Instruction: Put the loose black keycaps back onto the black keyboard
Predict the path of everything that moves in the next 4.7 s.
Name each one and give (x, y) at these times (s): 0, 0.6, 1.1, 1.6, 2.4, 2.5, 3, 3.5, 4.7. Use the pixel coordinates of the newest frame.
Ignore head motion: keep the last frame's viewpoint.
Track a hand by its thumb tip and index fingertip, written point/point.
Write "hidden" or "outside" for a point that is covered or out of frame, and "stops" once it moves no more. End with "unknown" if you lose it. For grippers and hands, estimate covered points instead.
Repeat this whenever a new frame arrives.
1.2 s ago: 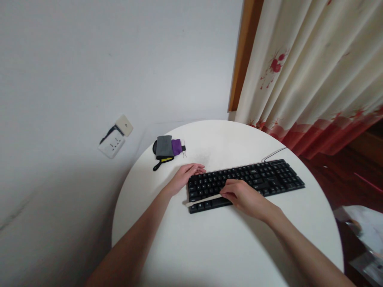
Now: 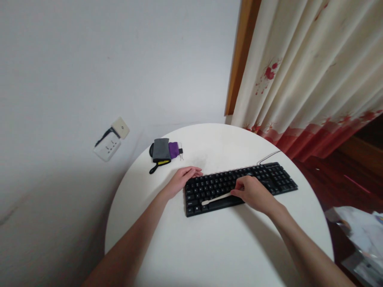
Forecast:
white toothbrush: (221, 197) (248, 191) (269, 185) (283, 182) (315, 175) (332, 172) (310, 167) (229, 204) (205, 217)
right hand: (232, 192)/(238, 195) (260, 186)/(265, 190) (281, 180)/(286, 183) (297, 177)/(302, 181) (331, 172)/(336, 175) (345, 168)/(348, 171) (325, 172)/(321, 171) (246, 213)/(239, 208) (222, 221)/(216, 221)

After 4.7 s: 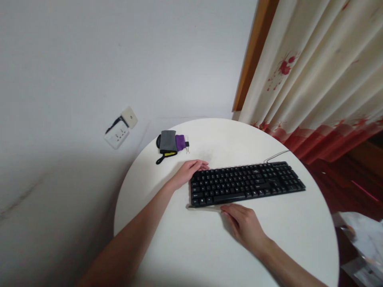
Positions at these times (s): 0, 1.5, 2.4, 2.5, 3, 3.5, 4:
white toothbrush: (209, 209) (228, 206) (247, 202) (251, 201) (271, 198) (295, 193) (309, 187)
left hand: (203, 161)/(208, 165) (208, 177)/(210, 170) stops
right hand: (227, 214)/(220, 214) (246, 206)/(241, 208) (266, 204)/(261, 206) (269, 204)/(264, 206) (288, 202)/(285, 203) (314, 198)/(311, 198) (328, 190)/(324, 190)

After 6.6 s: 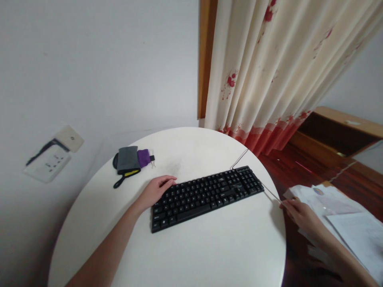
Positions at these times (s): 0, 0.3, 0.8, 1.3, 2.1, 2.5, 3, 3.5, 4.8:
white toothbrush: (272, 194) (289, 194) (201, 177) (173, 186) (183, 182) (205, 176) (239, 166) hidden (195, 162)
left hand: (174, 180)/(177, 180) (168, 176)/(171, 178) (159, 182)/(160, 188) (158, 179)/(160, 191) (162, 195)/(159, 196) (162, 194)/(158, 196) (162, 193)/(158, 195) (162, 191)/(158, 195) (160, 174)/(162, 181)
right hand: (282, 203)/(280, 210) (305, 205)/(304, 213) (212, 178)/(211, 184) (183, 179)/(182, 186) (196, 176)/(196, 182) (217, 171)/(216, 176) (249, 162)/(249, 166) unknown

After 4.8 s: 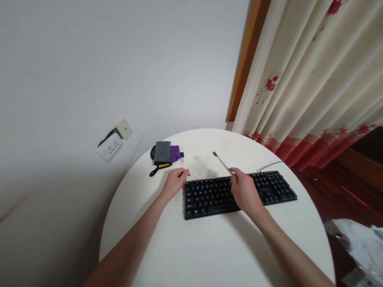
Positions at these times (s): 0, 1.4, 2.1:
white toothbrush: (225, 165) (194, 197) (200, 210)
left hand: (189, 170)/(190, 177) (194, 176)/(191, 183) (195, 178)/(191, 183)
right hand: (234, 175)/(228, 173) (196, 218)/(194, 203) (215, 236)/(203, 218)

